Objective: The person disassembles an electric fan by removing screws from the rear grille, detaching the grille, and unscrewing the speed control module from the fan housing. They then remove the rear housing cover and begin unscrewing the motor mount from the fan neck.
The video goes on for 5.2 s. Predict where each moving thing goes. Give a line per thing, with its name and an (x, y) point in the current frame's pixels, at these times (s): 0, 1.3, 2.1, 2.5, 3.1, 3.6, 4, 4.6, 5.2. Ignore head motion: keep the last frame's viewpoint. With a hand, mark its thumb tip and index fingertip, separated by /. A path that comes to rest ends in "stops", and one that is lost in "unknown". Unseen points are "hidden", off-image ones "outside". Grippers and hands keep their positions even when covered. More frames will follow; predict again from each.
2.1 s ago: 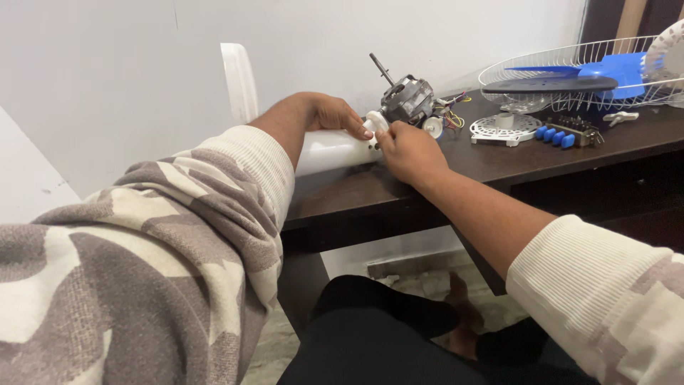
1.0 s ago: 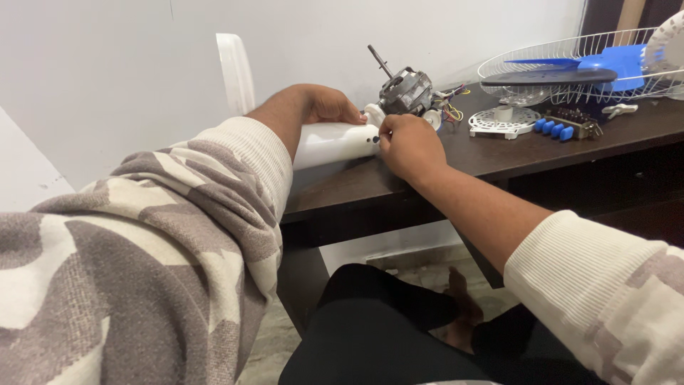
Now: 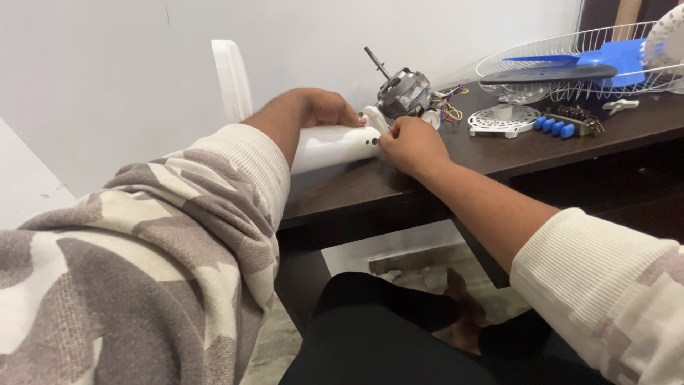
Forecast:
long metal bolt: (379, 140) (378, 141) (378, 140) (379, 141) (380, 142) (383, 139) (380, 140) (393, 174) (393, 174)
right hand: (385, 139)/(393, 142) (384, 143)/(391, 144) (382, 142)/(384, 138) (383, 140)/(391, 140) (386, 144)/(391, 139) (388, 143)/(384, 141) (387, 134)/(385, 139) (387, 136)/(387, 145) (385, 155)/(394, 157)

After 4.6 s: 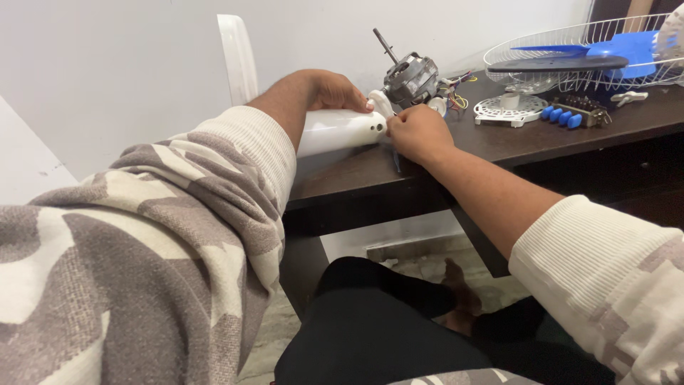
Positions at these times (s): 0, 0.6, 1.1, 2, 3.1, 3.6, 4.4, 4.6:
long metal bolt: (397, 161) (397, 161) (407, 168) (384, 138) (397, 131) (388, 131) (388, 124) (384, 130)
right hand: (391, 123)/(391, 132) (389, 142)/(398, 145) (407, 185)/(407, 173) (401, 132)/(404, 141) (406, 123)/(406, 133) (396, 138)/(399, 133) (389, 128)/(393, 119) (390, 122)/(398, 124)

